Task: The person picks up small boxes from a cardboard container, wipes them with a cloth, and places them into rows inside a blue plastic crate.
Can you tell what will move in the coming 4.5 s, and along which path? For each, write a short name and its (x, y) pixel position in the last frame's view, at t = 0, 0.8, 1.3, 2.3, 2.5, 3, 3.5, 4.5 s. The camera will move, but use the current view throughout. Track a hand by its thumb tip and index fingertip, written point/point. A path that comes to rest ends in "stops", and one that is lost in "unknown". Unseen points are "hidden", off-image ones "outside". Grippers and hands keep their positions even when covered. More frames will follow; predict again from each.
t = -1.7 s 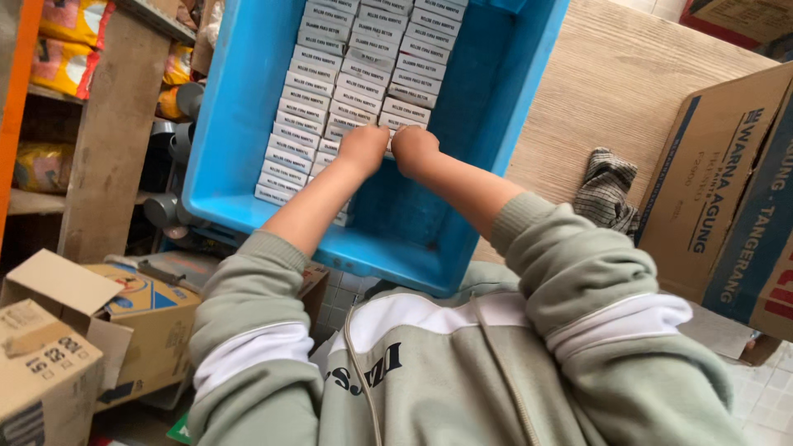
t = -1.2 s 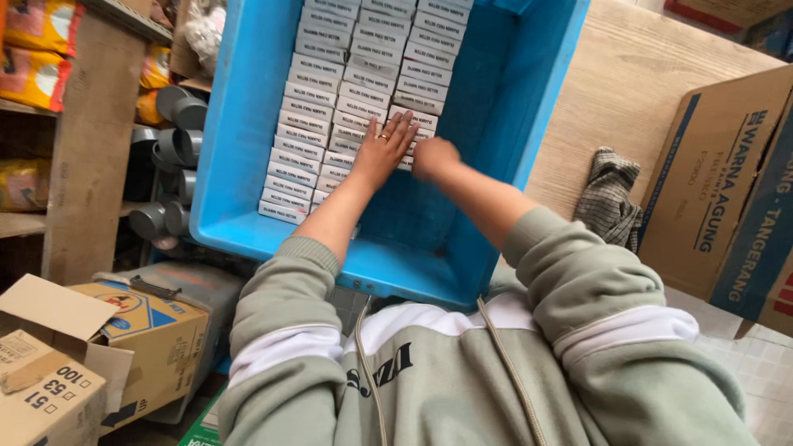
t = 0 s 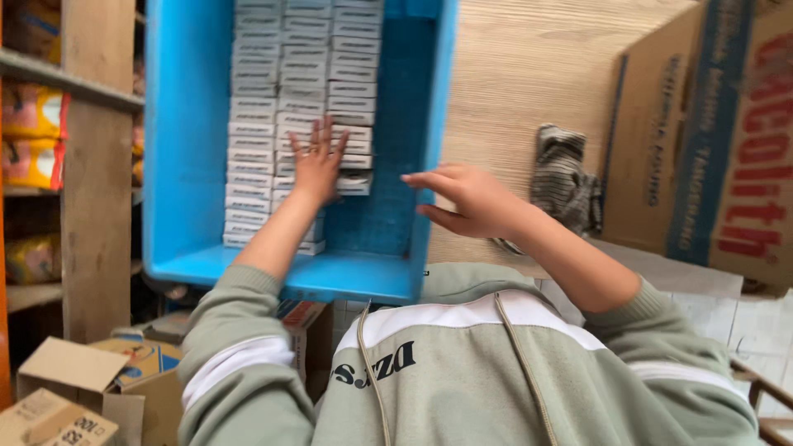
small white product box: (353, 185) (353, 185) (354, 187) (340, 174) (343, 176) (339, 174) hidden hidden
left hand: (335, 170)/(356, 131) (345, 188)/(357, 169) (345, 200)/(351, 185) (334, 162)/(333, 160) (335, 174)/(332, 162) (347, 198)/(333, 151) (451, 181)/(447, 87) outside
right hand: (422, 212)/(407, 186) (440, 225)/(429, 209) (393, 198)/(387, 178) (362, 179)/(362, 171) (361, 193)/(366, 173) (363, 180)/(358, 165) (532, 208)/(534, 177) outside

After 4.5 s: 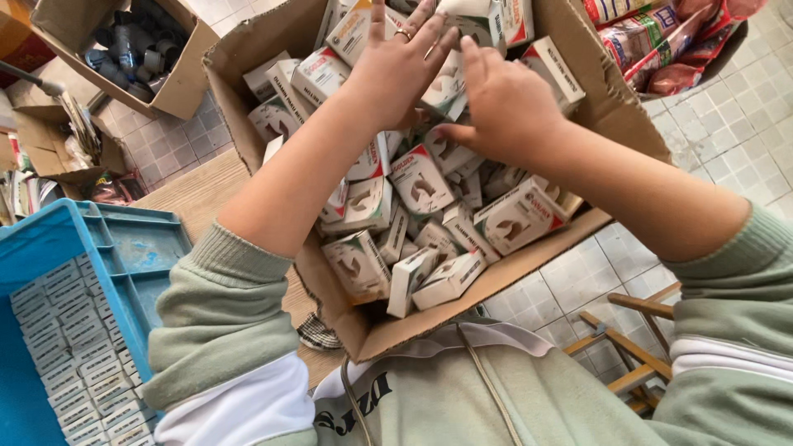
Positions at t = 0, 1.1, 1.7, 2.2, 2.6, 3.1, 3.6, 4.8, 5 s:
small white product box: (446, 87) (306, 397) (262, 350) (296, 338) (289, 346) (291, 336) (287, 339) (289, 335) (284, 343)
grey checked cloth: (317, 332) (317, 332) (327, 287) (331, 274) (327, 278) stops
left hand: (429, 128)/(460, 32) outside/(293, 359) (289, 367)/(238, 338) (313, 365)/(275, 321) (316, 362)/(275, 322) (312, 363)/(273, 322) (309, 365)/(268, 323) stops
right hand: (434, 141)/(467, 44) (374, 381)/(310, 315) (287, 341)/(273, 326) (315, 335)/(289, 325) (295, 376)/(274, 331) (310, 393)/(280, 360) (304, 379)/(279, 357) (306, 378)/(280, 364) (282, 369)/(264, 331)

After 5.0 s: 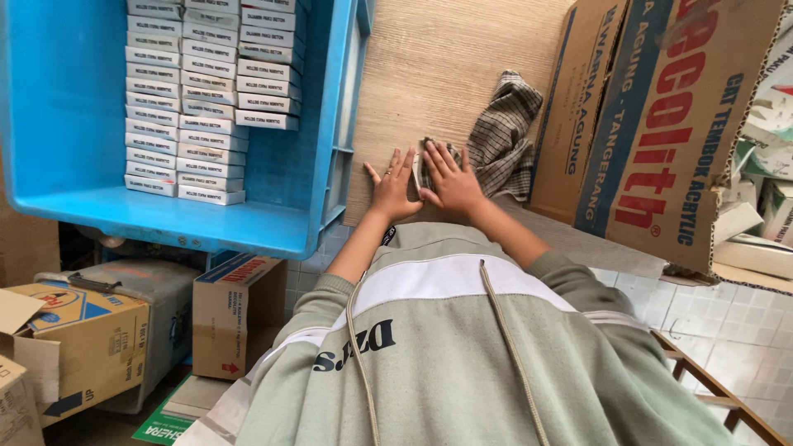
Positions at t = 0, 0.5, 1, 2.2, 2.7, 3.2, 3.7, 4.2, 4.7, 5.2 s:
small white product box: (421, 172) (426, 173) (432, 165) (430, 167) (418, 177) (415, 176) (419, 160) (417, 167) (429, 164) (423, 156)
left hand: (428, 207)/(423, 138) (429, 208)/(422, 139) (440, 206)/(437, 125) (433, 204)/(435, 128) (428, 205)/(430, 137) (425, 205)/(425, 132) (420, 200)/(421, 126) (424, 203)/(416, 123) (444, 202)/(431, 116) (433, 196)/(434, 118)
right hand: (406, 194)/(411, 146) (432, 188)/(427, 152) (426, 217)/(417, 186) (495, 167)/(486, 138) (407, 195)/(409, 146) (410, 211)/(408, 159) (409, 228)/(391, 190) (424, 196)/(403, 171) (463, 179)/(438, 167) (422, 215)/(407, 185)

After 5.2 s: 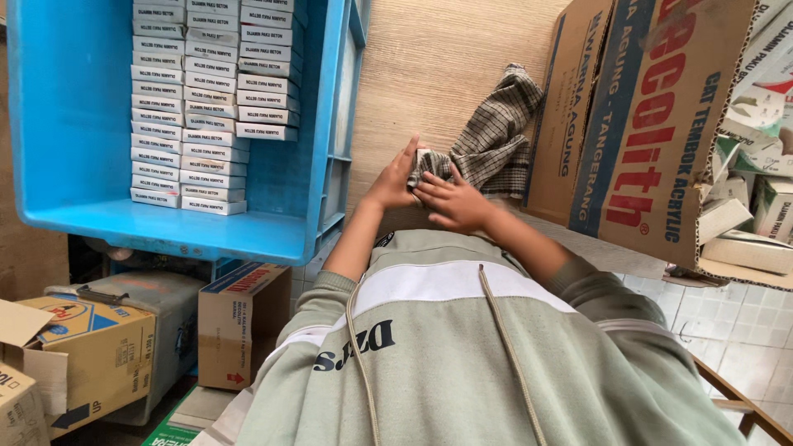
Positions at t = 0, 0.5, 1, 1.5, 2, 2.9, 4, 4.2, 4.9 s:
small white product box: (418, 165) (416, 171) (426, 170) (412, 178) (408, 173) (421, 165) (242, 146) (240, 148) (264, 150)
grey checked cloth: (494, 136) (497, 135) (499, 136) (487, 142) (469, 142) (493, 144) stops
left hand: (429, 203)/(427, 129) (430, 207)/(426, 129) (437, 208)/(428, 129) (415, 214)/(404, 146) (419, 213)/(409, 141) (434, 204)/(388, 149) (231, 138)/(240, 134) (224, 118)/(221, 119) (254, 131)/(275, 105)
right hand: (418, 223)/(403, 194) (416, 200)/(401, 170) (422, 168)/(413, 142) (470, 165)/(463, 145) (404, 223)/(390, 186) (441, 181)/(439, 150) (256, 157)/(254, 149) (255, 144)/(258, 148) (286, 189)/(288, 170)

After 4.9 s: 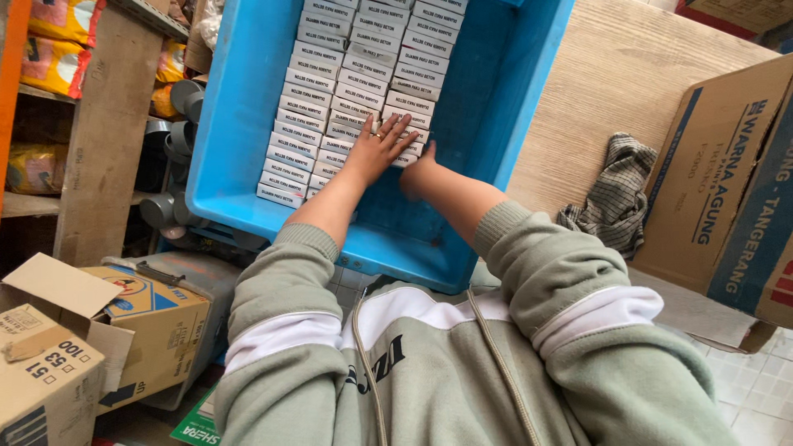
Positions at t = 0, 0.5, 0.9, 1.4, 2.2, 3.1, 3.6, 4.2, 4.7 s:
small white product box: hidden hidden hidden hidden outside outside outside (546, 225) (552, 212)
left hand: (407, 142)/(443, 122) (401, 144)/(438, 124) (402, 149)/(433, 110) (651, 160)/(734, 83) outside outside outside (531, 247)/(543, 186) (554, 249)/(552, 173)
right hand: (416, 201)/(412, 182) (424, 170)/(423, 146) (421, 174)/(397, 152) outside outside outside outside (545, 255)/(536, 192) (605, 204)/(607, 190)

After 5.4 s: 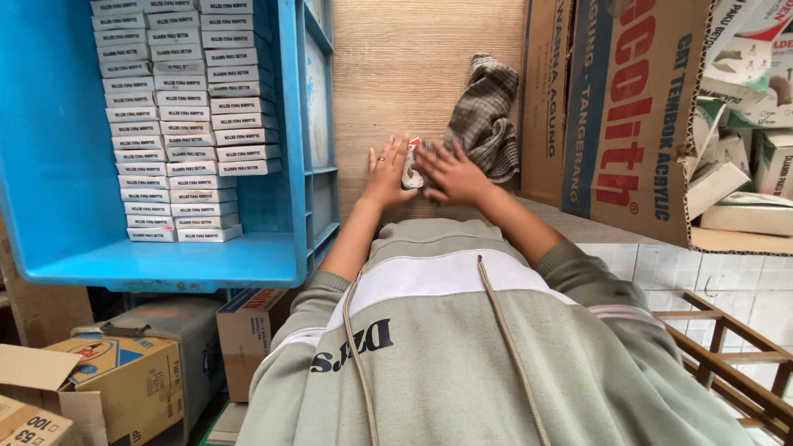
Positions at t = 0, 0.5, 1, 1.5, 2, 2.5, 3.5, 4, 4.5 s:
grey checked cloth: (481, 121) (469, 121) (459, 119) (460, 119) (456, 121) (458, 119) (464, 118) (461, 113) (466, 119)
right hand: (407, 198)/(397, 153) (398, 228)/(388, 188) (402, 193)/(379, 165) (416, 213)/(387, 185) (412, 205)/(387, 178) (401, 189)/(396, 165) (417, 217)/(397, 192) (416, 190)/(402, 171) (461, 151)/(446, 135)

